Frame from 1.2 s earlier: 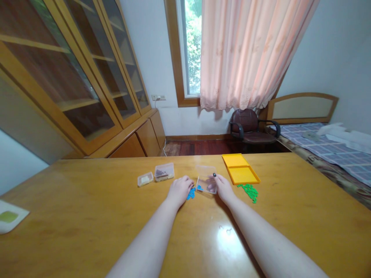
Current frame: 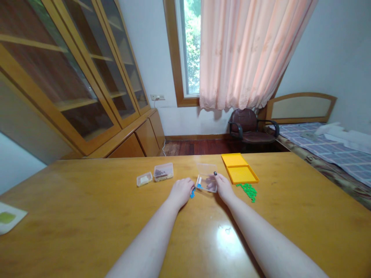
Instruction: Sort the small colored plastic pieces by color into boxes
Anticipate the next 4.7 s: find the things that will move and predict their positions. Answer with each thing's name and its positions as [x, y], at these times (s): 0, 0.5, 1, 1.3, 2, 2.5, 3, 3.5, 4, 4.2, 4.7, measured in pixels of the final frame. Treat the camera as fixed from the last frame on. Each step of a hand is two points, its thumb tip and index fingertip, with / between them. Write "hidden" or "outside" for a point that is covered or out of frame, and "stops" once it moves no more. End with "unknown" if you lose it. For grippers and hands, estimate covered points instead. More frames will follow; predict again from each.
left hand: [194, 187]/[193, 188] [192, 182]/[193, 182] [190, 185]/[191, 186] [192, 188]/[193, 189] [191, 186]/[190, 188] [197, 184]/[198, 181] [195, 190]/[193, 191] [192, 188]/[190, 190] [191, 183]/[192, 182] [189, 189]/[190, 189] [190, 192]/[191, 192]

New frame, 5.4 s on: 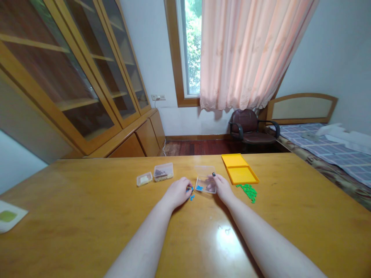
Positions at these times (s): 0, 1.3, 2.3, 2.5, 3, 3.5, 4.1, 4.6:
left hand: [190, 190]/[192, 188] [187, 187]/[186, 189] [183, 189]/[180, 191] [183, 188]/[180, 191] [182, 188]/[181, 190] [182, 186]/[181, 187] stops

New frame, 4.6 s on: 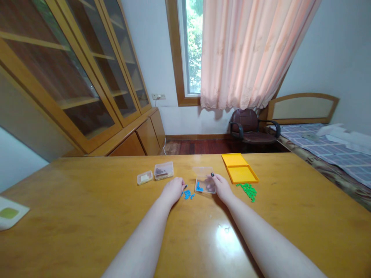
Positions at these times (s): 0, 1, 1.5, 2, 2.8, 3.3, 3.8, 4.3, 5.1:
left hand: [184, 186]/[183, 186] [181, 183]/[182, 183] [178, 192]/[180, 190] [182, 190]/[181, 190] [185, 183]/[185, 184] [185, 188]/[187, 188] [190, 184]/[192, 184] [188, 188]/[189, 188] [189, 188]/[189, 189]

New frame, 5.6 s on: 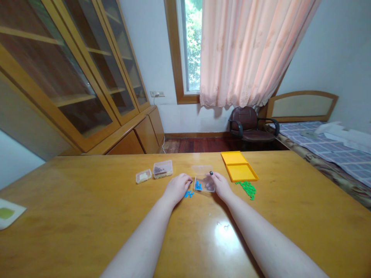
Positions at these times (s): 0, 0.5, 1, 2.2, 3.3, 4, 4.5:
left hand: [190, 182]/[192, 182] [189, 189]/[188, 190] [191, 185]/[190, 186] [193, 189]/[191, 192] [192, 189]/[190, 191] [187, 189]/[188, 189] [191, 182]/[191, 183]

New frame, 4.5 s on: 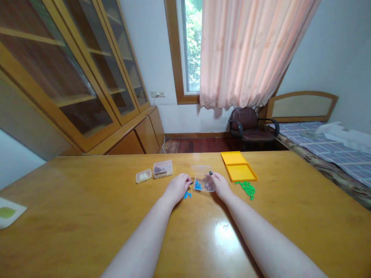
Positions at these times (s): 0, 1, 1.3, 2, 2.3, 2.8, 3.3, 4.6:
left hand: [191, 183]/[191, 183] [184, 189]/[187, 189] [184, 189]/[184, 190] [188, 183]/[186, 185] [196, 184]/[196, 181] [178, 193]/[179, 189] [180, 193]/[179, 195] [182, 191]/[182, 191]

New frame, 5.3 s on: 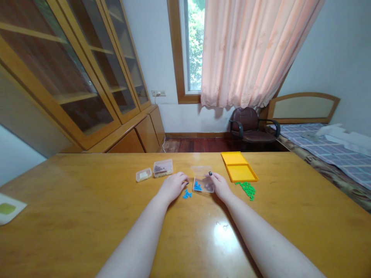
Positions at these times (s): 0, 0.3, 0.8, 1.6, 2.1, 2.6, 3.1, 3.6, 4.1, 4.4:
left hand: [187, 183]/[189, 183] [184, 190]/[185, 189] [183, 189]/[184, 189] [193, 182]/[195, 175] [182, 193]/[185, 192] [182, 192]/[182, 194] [190, 181]/[190, 181] [189, 180]/[190, 180] [190, 177]/[191, 177] [192, 182]/[194, 181]

